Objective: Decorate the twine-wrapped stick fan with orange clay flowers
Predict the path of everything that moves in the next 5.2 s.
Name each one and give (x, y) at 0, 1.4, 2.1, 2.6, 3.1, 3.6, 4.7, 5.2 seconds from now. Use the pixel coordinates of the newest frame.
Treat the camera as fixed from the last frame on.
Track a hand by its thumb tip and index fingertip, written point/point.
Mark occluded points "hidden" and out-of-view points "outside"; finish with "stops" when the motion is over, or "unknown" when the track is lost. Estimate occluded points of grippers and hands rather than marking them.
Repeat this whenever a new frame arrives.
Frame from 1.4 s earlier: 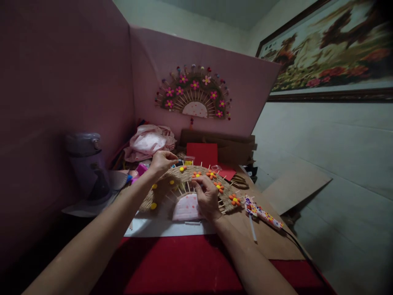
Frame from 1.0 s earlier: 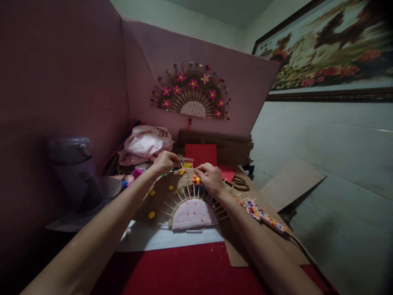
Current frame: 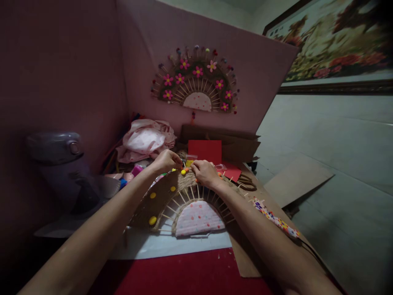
right hand: (192, 165)/(192, 169) (191, 163)/(190, 169) (193, 165)/(189, 165) (187, 175)/(180, 167) (186, 176)/(180, 170) (188, 173)/(182, 167) (197, 179)/(188, 172) (214, 191)/(201, 184)

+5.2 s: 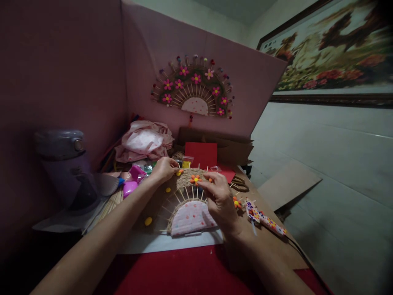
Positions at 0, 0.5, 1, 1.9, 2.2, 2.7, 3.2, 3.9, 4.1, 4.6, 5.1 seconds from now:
orange clay lump: hidden hidden (189, 194) (194, 204) (196, 204) (193, 205) (193, 212) (193, 208) (189, 200) (190, 222) (187, 220)
left hand: (179, 169)/(179, 167) (171, 168)/(179, 168) (197, 178)/(197, 183) (200, 205)/(196, 205) (199, 205)/(196, 202) (199, 206)/(193, 201) (200, 207)/(194, 202) (198, 206)/(192, 200) (194, 200)/(191, 195) (201, 205)/(196, 213) (201, 205)/(196, 213)
right hand: (209, 189)/(196, 183) (209, 206)/(197, 195) (199, 209)/(196, 202) (198, 207)/(196, 210) (200, 207)/(197, 206) (199, 207)/(196, 206) (197, 210)/(194, 209) (197, 210)/(197, 211) (205, 207)/(204, 206) (199, 209)/(199, 207) (198, 210)/(197, 207)

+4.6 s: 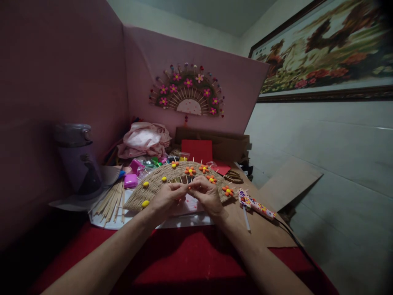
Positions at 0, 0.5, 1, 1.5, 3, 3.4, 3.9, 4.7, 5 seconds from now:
orange clay lump: (180, 199) (178, 198) (175, 199) (176, 198) (175, 198) (174, 202) (174, 192) (176, 188) (175, 198)
small orange clay petal: (188, 188) (187, 188) (189, 188) (188, 188) (190, 188) (189, 189) (195, 181) (194, 181) (191, 185)
left hand: (189, 184)/(186, 193) (189, 184)/(186, 193) (190, 186)/(184, 194) (187, 182)/(186, 193) (190, 186)/(185, 193) (190, 187)/(186, 193) (179, 186)/(180, 186) (179, 181)/(182, 183) (187, 182)/(187, 188)
right hand: (188, 189)/(188, 188) (187, 190)/(186, 187) (188, 190)/(187, 187) (189, 188)/(188, 189) (190, 189)/(190, 189) (188, 191)/(189, 191) (196, 183)/(195, 180) (196, 182)/(194, 181) (191, 186)/(192, 183)

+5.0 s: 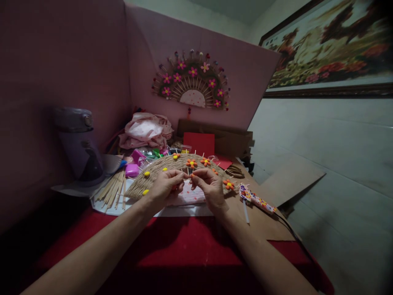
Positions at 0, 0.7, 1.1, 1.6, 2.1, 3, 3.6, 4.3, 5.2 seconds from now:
left hand: (188, 173)/(187, 178) (190, 175)/(185, 184) (189, 174)/(185, 183) (189, 176)/(184, 185) (189, 175)/(185, 185) (188, 174)/(187, 180) (189, 174)/(186, 184) (189, 176)/(185, 184) (189, 174)/(182, 185)

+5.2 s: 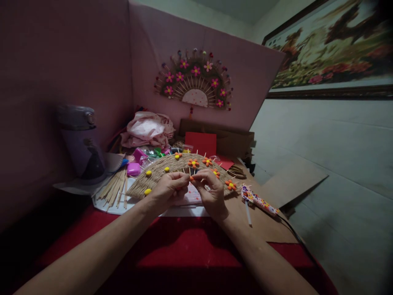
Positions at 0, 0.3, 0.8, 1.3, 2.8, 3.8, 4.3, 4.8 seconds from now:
small orange clay petal: (192, 178) (192, 179) (191, 178) (191, 178) (187, 172) (174, 154) stops
left hand: (192, 174)/(185, 184) (191, 174)/(186, 183) (192, 173)/(186, 183) (192, 175)/(187, 183) (187, 169)/(184, 173) (172, 154)/(172, 153) (172, 154)/(173, 153) (168, 156)/(174, 157)

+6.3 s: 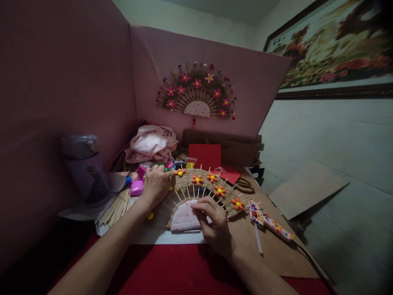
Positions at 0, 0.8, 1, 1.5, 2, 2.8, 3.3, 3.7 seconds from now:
left hand: (169, 176)/(174, 175) (173, 173)/(175, 171) (176, 172)/(176, 172) (176, 172)/(176, 171) (173, 176)/(174, 178) (172, 175)/(179, 169) (196, 198)/(197, 190) (198, 200)/(196, 200)
right hand: (196, 212)/(190, 209) (196, 212)/(190, 209) (197, 212)/(191, 209) (197, 212)/(190, 209) (196, 212)/(190, 209) (196, 212)/(190, 209) (202, 205)/(200, 198) (199, 205)/(196, 204)

